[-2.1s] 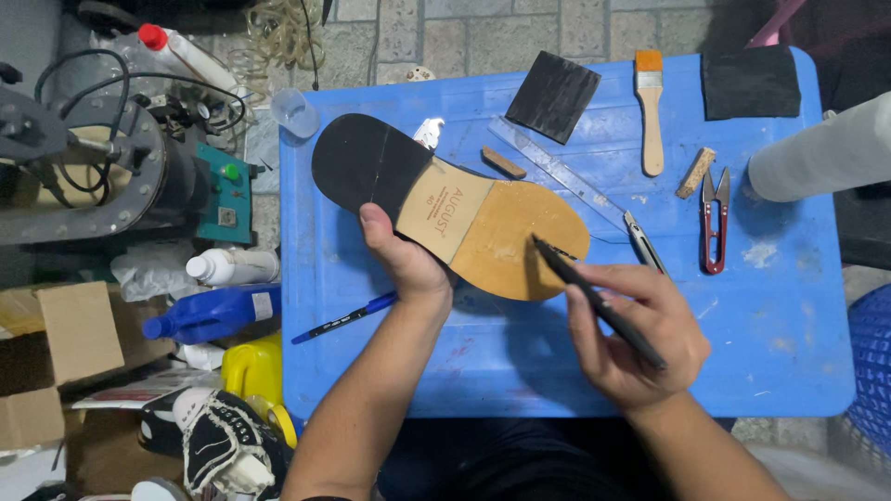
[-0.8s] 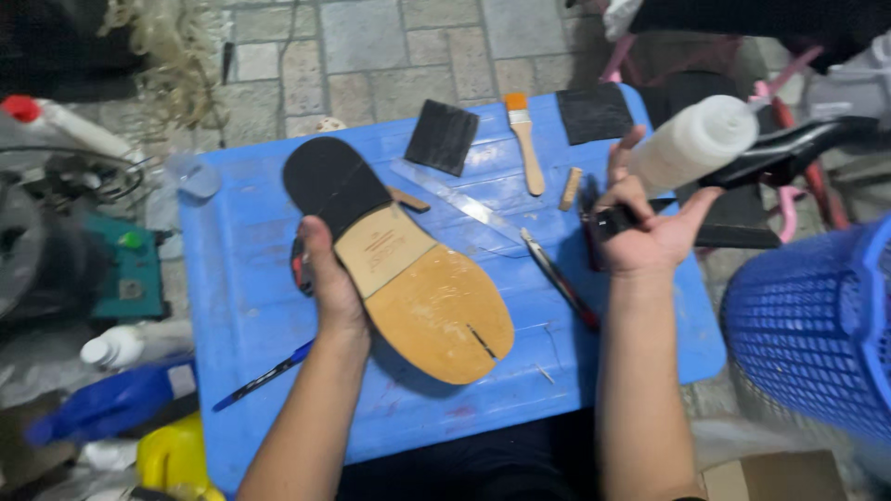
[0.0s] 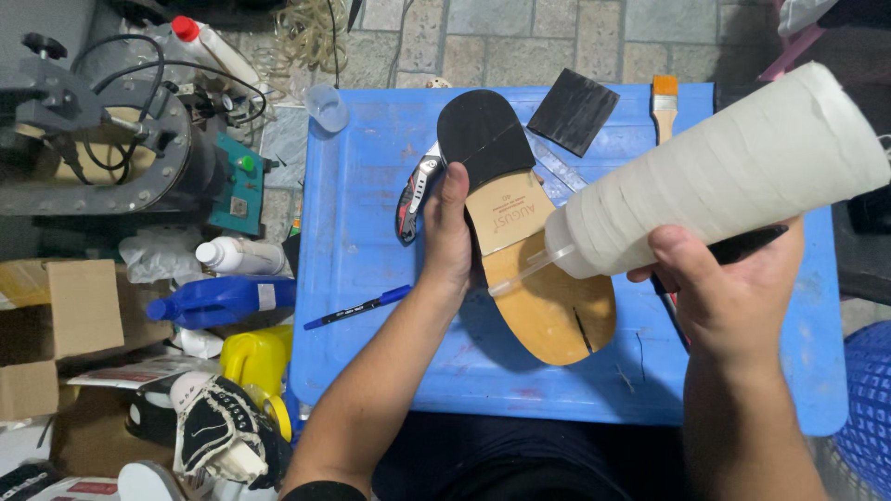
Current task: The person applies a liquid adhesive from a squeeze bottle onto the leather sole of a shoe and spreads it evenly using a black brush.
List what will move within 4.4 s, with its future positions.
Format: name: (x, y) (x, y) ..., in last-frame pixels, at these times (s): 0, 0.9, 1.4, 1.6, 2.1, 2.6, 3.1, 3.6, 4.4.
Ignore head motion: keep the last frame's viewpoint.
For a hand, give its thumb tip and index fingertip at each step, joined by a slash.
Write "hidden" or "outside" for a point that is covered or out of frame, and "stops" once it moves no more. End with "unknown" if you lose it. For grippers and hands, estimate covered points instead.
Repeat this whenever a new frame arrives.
shoe with tan leather sole and black heel: (518, 228) (516, 223) (517, 231) (516, 225) (520, 225) (520, 222) (520, 224) (523, 221) (509, 201)
black brush: (731, 250) (750, 286) (728, 247) (686, 252) (756, 245) (763, 242) (779, 237) (775, 246) (670, 255)
white squeeze bottle of adhesive: (710, 178) (723, 218) (730, 167) (678, 178) (788, 150) (885, 161) (888, 167) (854, 193) (854, 193)
left hand: (451, 169)/(493, 162) (449, 168)/(486, 159) (450, 168)/(507, 167) (451, 159)/(517, 163) (458, 164)/(519, 157) (460, 158)/(518, 157) (460, 157)/(517, 155) (460, 155)/(520, 157) (432, 161)/(477, 143)
right hand: (669, 227)/(694, 188) (678, 269)/(698, 235) (707, 206)/(703, 172) (718, 179)/(664, 183) (885, 156)/(771, 146) outside/(844, 140) outside/(819, 163) outside/(819, 187) (656, 265)/(670, 229)

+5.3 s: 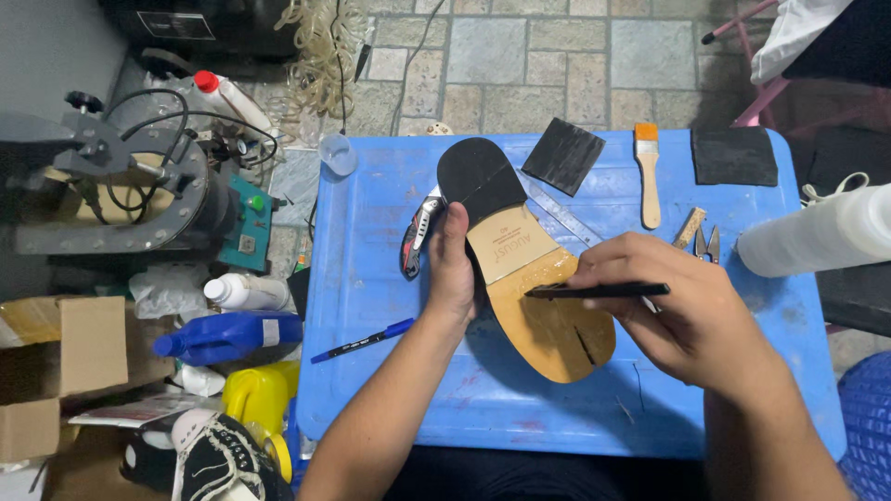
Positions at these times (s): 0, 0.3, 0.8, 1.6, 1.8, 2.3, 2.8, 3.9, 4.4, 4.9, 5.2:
shoe with tan leather sole and black heel: (518, 257) (508, 252) (506, 249) (511, 253) (501, 246) stops
black brush: (597, 291) (589, 345) (634, 277) (592, 283) (594, 342) (612, 300) (618, 253) (584, 273) (627, 239) (642, 226) (637, 240)
left hand: (452, 208)/(486, 196) (443, 204)/(475, 193) (434, 202)/(476, 192) (443, 203)/(481, 193) (434, 199)/(475, 188) (432, 205)/(464, 189) (439, 210)/(452, 187) (436, 207)/(456, 189) (442, 212)/(455, 190) (442, 213)/(453, 186) (430, 215)/(459, 188)
right hand: (601, 311)/(582, 282) (592, 354)/(568, 326) (618, 303)/(622, 264) (569, 298)/(580, 276) (582, 351)/(589, 326) (588, 305)/(606, 289) (591, 265)/(603, 252) (574, 274)/(583, 263) (596, 243)/(610, 240) (616, 230)/(627, 225) (618, 245)/(633, 234)

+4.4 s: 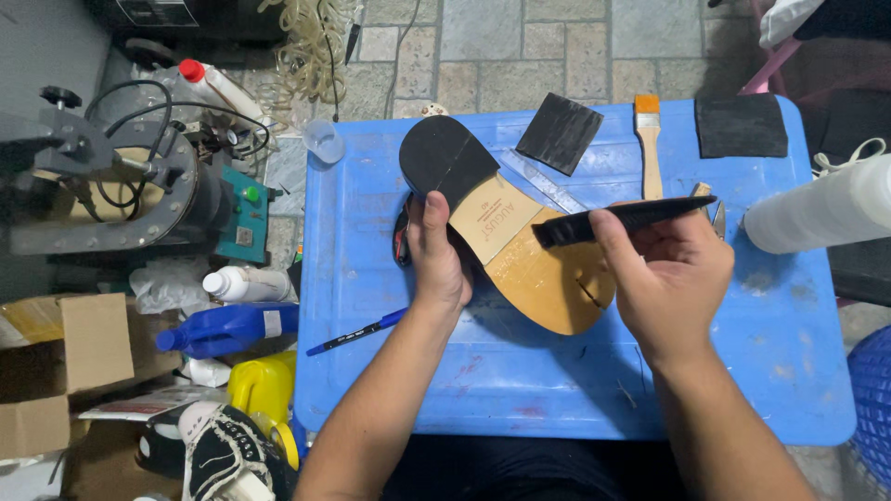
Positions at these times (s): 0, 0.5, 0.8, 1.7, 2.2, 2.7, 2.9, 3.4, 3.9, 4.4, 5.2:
shoe with tan leather sole and black heel: (498, 224) (500, 222) (493, 224) (489, 212) (480, 206) (480, 209) (478, 211) (478, 219) (477, 213) (482, 216) (478, 222)
black brush: (625, 217) (642, 203) (636, 219) (609, 273) (634, 286) (635, 227) (609, 248) (663, 250) (663, 286) (642, 240) (698, 234)
left hand: (430, 195)/(445, 170) (429, 196)/(442, 166) (416, 199)/(448, 168) (419, 201)/(428, 171) (406, 196)/(425, 171) (402, 194)/(436, 170) (399, 195)/(439, 170) (394, 194)/(440, 169) (394, 190)/(440, 167) (401, 189)/(447, 168) (391, 187)/(452, 163)
right hand: (592, 223)/(607, 219) (613, 208)/(626, 202) (615, 224)/(632, 212) (576, 262)/(597, 249) (602, 289)/(623, 276) (607, 245)/(615, 228) (601, 258)/(608, 238) (620, 262)/(641, 246) (638, 300)/(647, 280) (623, 259)/(632, 244) (665, 255)/(682, 244)

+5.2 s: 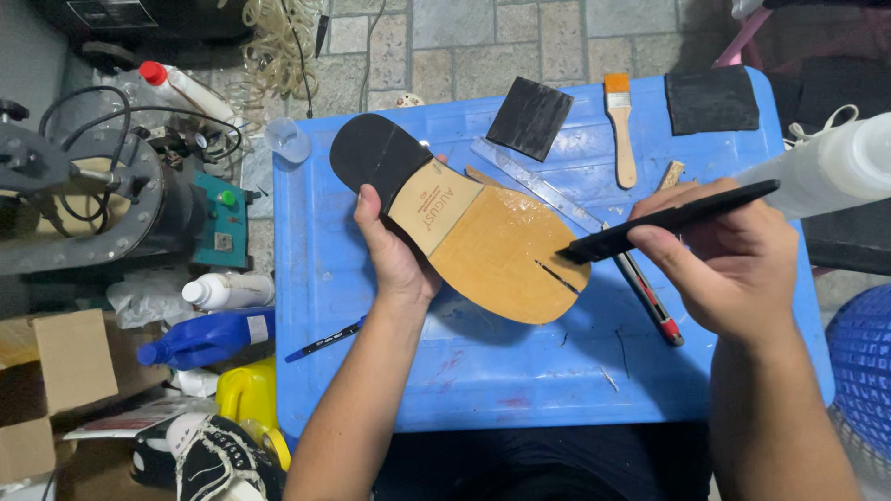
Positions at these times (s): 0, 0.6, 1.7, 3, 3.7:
shoe with tan leather sole and black heel: (451, 218) (440, 219) (429, 210) (465, 215) (470, 218)
black brush: (668, 220) (670, 292) (673, 312) (629, 229) (587, 245)
left hand: (358, 188)/(421, 159) (342, 194)/(410, 156) (330, 201)/(393, 159) (401, 194)/(409, 166) (403, 197)/(410, 167)
right hand: (636, 243)/(653, 231) (648, 293)/(676, 307) (646, 313)/(649, 296) (594, 238)/(604, 226) (567, 248)/(569, 226)

